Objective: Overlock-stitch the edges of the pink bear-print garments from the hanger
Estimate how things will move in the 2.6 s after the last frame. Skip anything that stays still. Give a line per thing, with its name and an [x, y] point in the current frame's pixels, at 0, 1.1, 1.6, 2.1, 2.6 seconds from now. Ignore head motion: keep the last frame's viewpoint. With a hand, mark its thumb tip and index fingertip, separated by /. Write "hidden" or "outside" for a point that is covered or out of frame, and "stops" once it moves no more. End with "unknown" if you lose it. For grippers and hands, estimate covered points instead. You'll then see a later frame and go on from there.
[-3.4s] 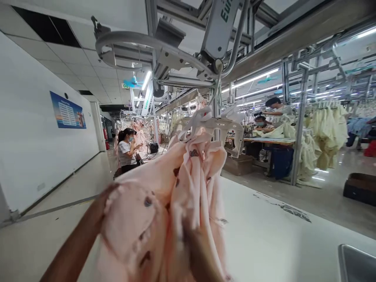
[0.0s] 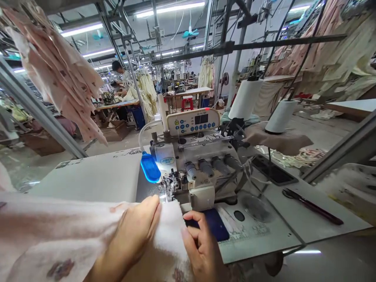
pink bear-print garment: [82, 235] [79, 251] [79, 259] [66, 268] [67, 249]
left hand: [159, 204]/[154, 217] [166, 264]/[173, 252] outside outside [161, 263]/[174, 240]
right hand: [183, 226]/[181, 221] [172, 248]/[171, 243] outside outside/[183, 265] [190, 262]/[183, 259]

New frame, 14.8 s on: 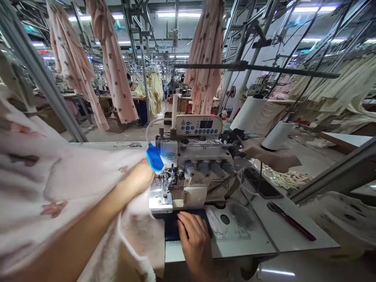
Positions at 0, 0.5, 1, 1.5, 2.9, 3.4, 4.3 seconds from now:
pink bear-print garment: [65, 196] [43, 214] [47, 208] outside [1, 220] [10, 217] outside
left hand: [156, 168]/[158, 170] [157, 219]/[157, 196] [149, 184]/[151, 183] [85, 233]/[87, 237] [103, 228]/[99, 219] [108, 225]/[106, 220] [109, 256]/[116, 254]
right hand: [183, 222]/[178, 216] [179, 231]/[170, 227] [162, 229]/[161, 240] [148, 255]/[148, 275] [143, 260]/[137, 276] [140, 267]/[134, 273] [125, 254]/[127, 276]

